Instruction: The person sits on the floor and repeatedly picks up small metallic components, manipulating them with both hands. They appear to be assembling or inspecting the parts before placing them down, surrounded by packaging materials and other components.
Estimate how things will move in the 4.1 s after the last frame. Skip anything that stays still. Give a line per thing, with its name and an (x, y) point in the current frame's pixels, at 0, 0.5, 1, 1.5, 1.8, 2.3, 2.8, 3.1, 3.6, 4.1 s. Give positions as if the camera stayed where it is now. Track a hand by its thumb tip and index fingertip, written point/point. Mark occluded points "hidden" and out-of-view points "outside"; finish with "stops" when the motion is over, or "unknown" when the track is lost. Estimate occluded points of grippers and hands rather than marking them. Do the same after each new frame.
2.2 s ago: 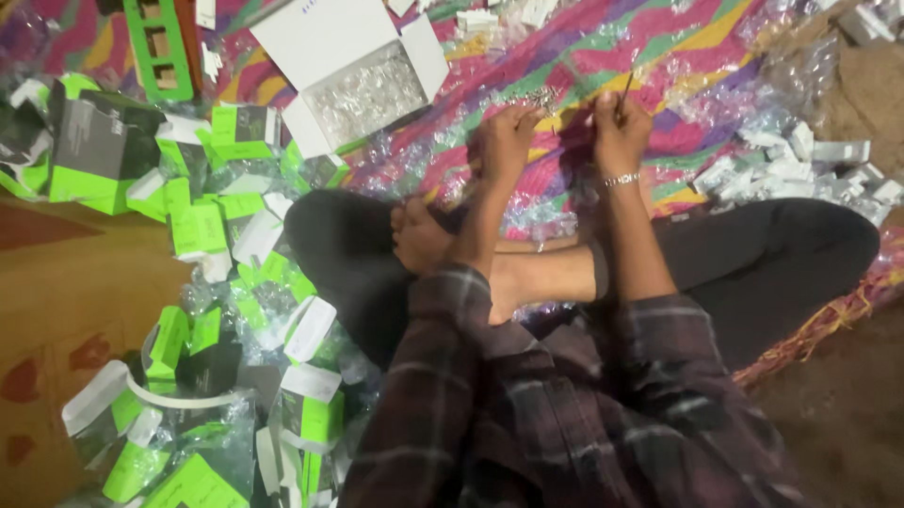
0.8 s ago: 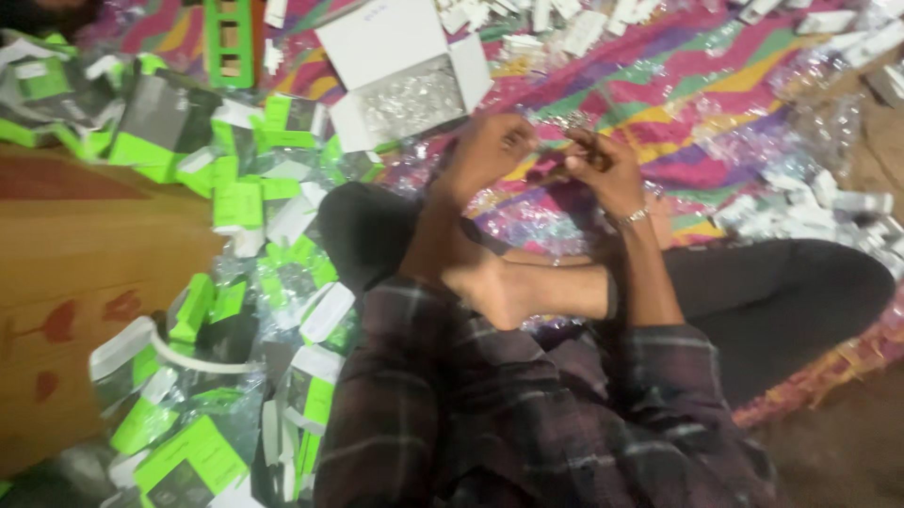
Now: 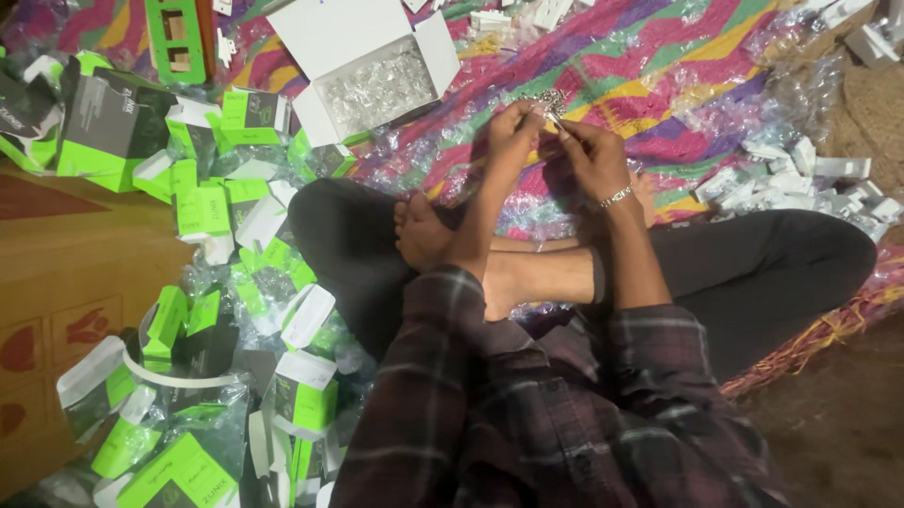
thin metal hand tool: (559, 127) (561, 136) (641, 80) (555, 113) (574, 113) (654, 93) (639, 97) (612, 115) (570, 143) (572, 134)
small clear screw packet: (544, 113) (550, 123) (549, 125) (548, 127) (558, 126) (567, 143) (536, 107) hidden hidden hidden
left hand: (545, 102)/(551, 101) (547, 119)/(553, 111) (560, 155)/(569, 149) (556, 118)/(561, 111) (564, 121)/(569, 132) (575, 145)/(572, 138) (539, 102)/(538, 94) (564, 178)/(547, 176) (395, 85)/(402, 84) (423, 85)/(418, 79)
right hand: (564, 133)/(559, 118) (564, 138)/(558, 131) (626, 92)/(616, 95) (554, 134)/(551, 112) (564, 126)/(555, 126) (645, 88)/(629, 104) (622, 97)/(608, 112) (567, 160)/(571, 163) (558, 147)/(548, 148) (552, 141)/(554, 139)

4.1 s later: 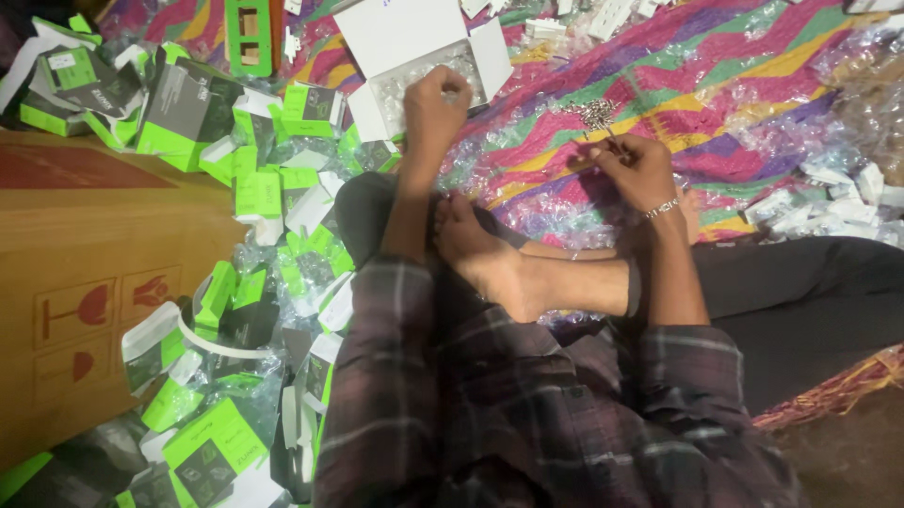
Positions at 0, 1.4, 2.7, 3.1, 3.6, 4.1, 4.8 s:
thin metal hand tool: (617, 145) (602, 146) (612, 121) (624, 125) (631, 126) (649, 123) (675, 119)
small clear screw packet: (452, 90) (591, 135) (601, 136) (609, 146) (610, 142) (590, 142) (580, 118)
left hand: (472, 89)/(467, 83) (589, 129)/(598, 123) (606, 138)/(611, 144) (606, 154)/(603, 157) (606, 147)/(605, 156) (600, 147)/(600, 141) (584, 123)/(581, 95)
right hand: (596, 151)/(598, 149) (605, 152)/(600, 146) (609, 133)/(597, 140) (614, 132)/(609, 151) (611, 139)/(613, 148) (715, 105)/(699, 124) (657, 120)/(644, 130)

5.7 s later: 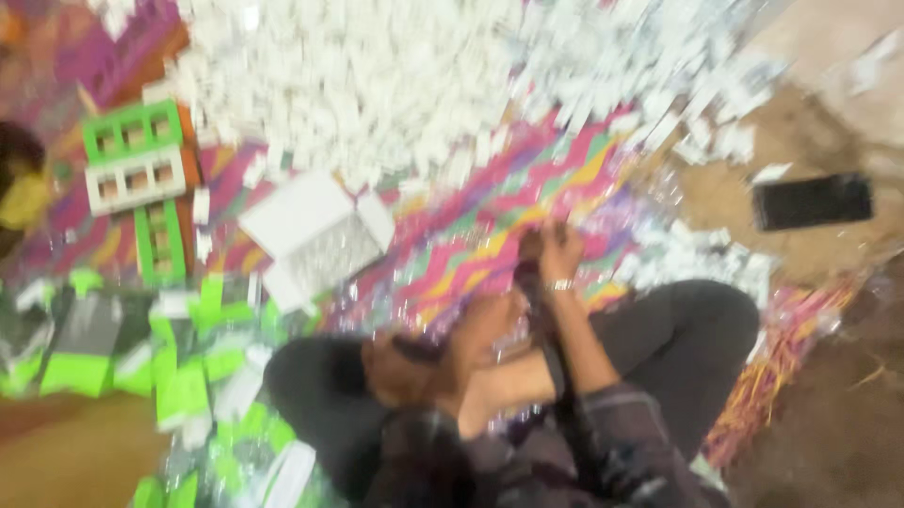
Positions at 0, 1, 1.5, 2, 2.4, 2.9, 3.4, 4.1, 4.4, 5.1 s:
thin metal hand tool: hidden hidden hidden (498, 241) (497, 247) (495, 254) (499, 244) (504, 229) (517, 232) (508, 239)
small clear screw packet: hidden hidden (477, 247) (488, 243) (485, 248) (485, 245) (489, 245) (494, 245) (504, 240) (489, 245)
left hand: (518, 301)/(514, 295) (334, 233)/(336, 220) (483, 246)/(470, 229) (494, 243)/(493, 244) (481, 233)/(484, 234) (483, 244)/(483, 240) (512, 272)/(517, 265) (501, 236)/(509, 239) (506, 237)/(506, 242) (483, 229)/(486, 235)
right hand: (544, 220)/(541, 222) (475, 258)/(475, 261) (479, 244)/(481, 251) (495, 240)/(500, 237) (497, 252)/(492, 250) (494, 257)/(491, 252) (537, 209)/(531, 206) (499, 241)/(495, 236) (503, 234)/(503, 234) (500, 247)/(501, 240)

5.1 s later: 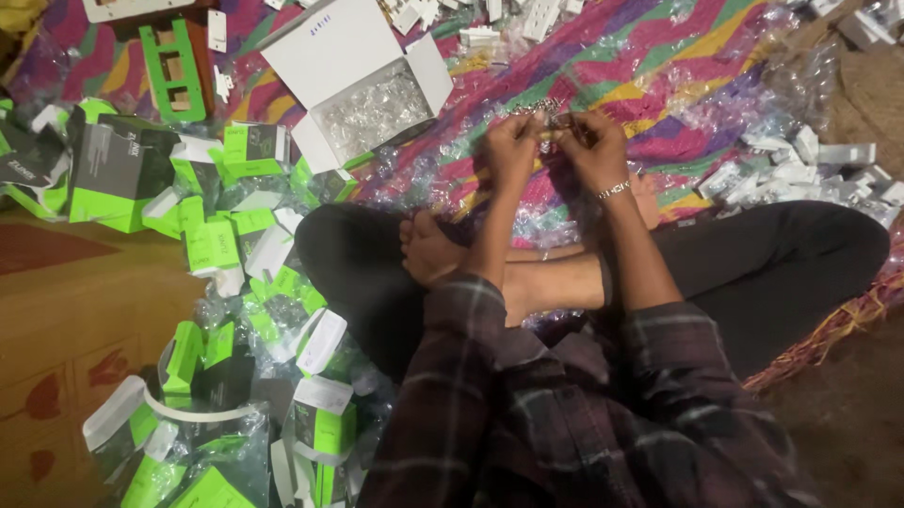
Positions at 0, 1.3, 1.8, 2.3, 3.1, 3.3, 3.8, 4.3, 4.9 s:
thin metal hand tool: (571, 124) (585, 116) (588, 113) (576, 120) (559, 131) (552, 128) (560, 120) (553, 125) (556, 133)
small clear screw packet: (547, 128) (566, 126) (565, 123) (606, 105) hidden hidden hidden hidden hidden
small clear screw packet: hidden hidden hidden hidden hidden (375, 101) (536, 131) (541, 125) (547, 128)
left hand: (544, 107)/(545, 116) (560, 110)/(568, 102) (556, 106)/(566, 94) (506, 98)/(517, 78) (382, 106)/(386, 96) (381, 99)/(374, 76) (539, 130)/(539, 118) (542, 115)/(547, 111) (547, 129)/(552, 113)
right hand: (559, 133)/(561, 124) (576, 119)/(575, 121) (578, 115)/(577, 116) (620, 104)/(613, 106) (546, 134)/(543, 137) (542, 133)/(542, 134) (546, 133)/(544, 138) (562, 129)/(558, 120) (565, 131)/(563, 125)

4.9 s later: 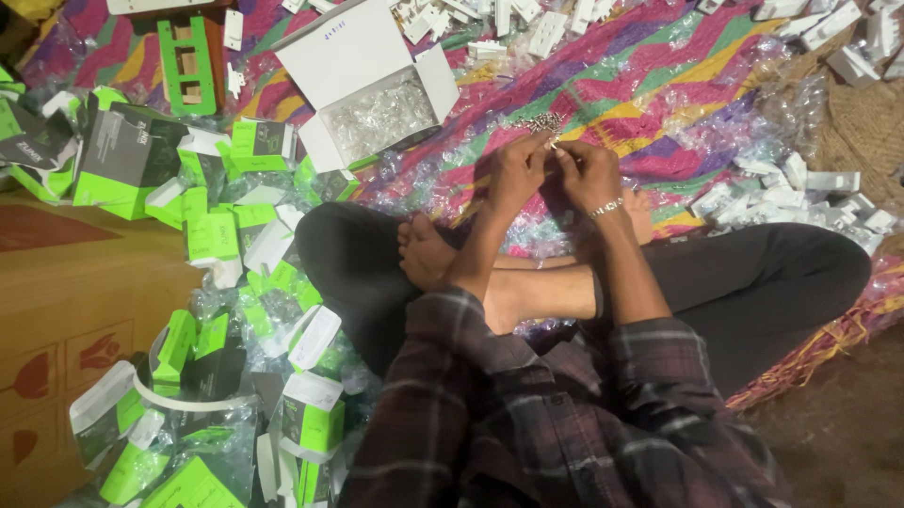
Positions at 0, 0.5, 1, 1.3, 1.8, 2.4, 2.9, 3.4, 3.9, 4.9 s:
thin metal hand tool: (557, 148) hidden hidden hidden (586, 133) (585, 130) (558, 144) (575, 130) (552, 162) hidden
left hand: (547, 143)/(553, 129) (553, 135)/(559, 132) (563, 152)/(555, 156) (547, 139)/(540, 142) (556, 146)/(546, 147) (547, 141)/(540, 140) (551, 136)/(552, 124) (557, 129)/(560, 112) (434, 98)/(430, 93) (434, 76)/(429, 69)
right hand: (565, 147)/(563, 141) (553, 142)/(556, 128) (575, 120)/(571, 129) (573, 122)/(575, 124) (581, 131)/(581, 145) (574, 133)/(573, 135) (554, 150)/(556, 131) (573, 137)/(568, 137) (539, 172)/(542, 166) (543, 146)/(538, 145)

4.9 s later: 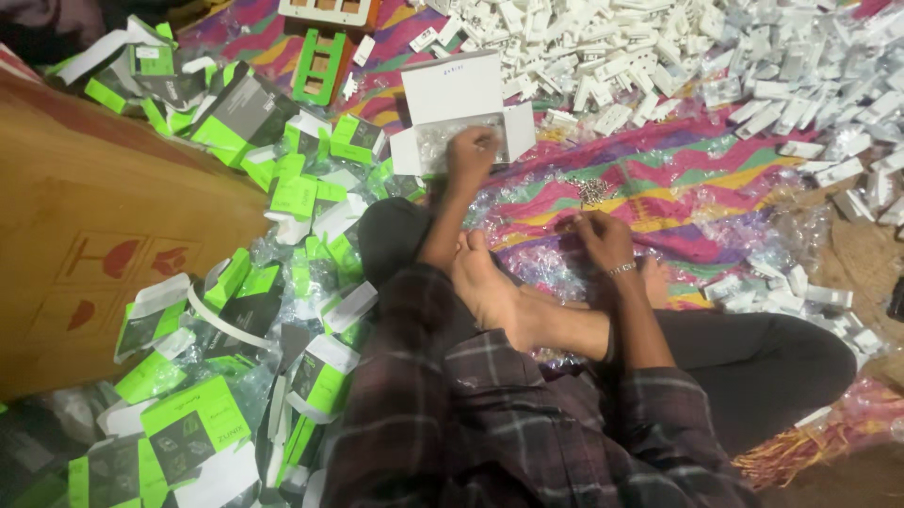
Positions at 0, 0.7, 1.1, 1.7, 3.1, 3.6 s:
thin metal hand tool: hidden (621, 211) (602, 225) hidden (665, 232) (653, 225)
small clear screw packet: (489, 141) (602, 208) (596, 215) (591, 226) (585, 203) (580, 198)
left hand: (506, 131)/(503, 126) (606, 200)/(611, 197) (605, 199)/(608, 200) (589, 230)/(591, 217) (590, 205)/(587, 204) (581, 199)/(589, 179)
right hand: (579, 215)/(574, 214) (617, 219)/(618, 208) (607, 232)/(607, 224) (619, 205)/(618, 202) (652, 222)/(645, 227) (635, 222)/(628, 230)

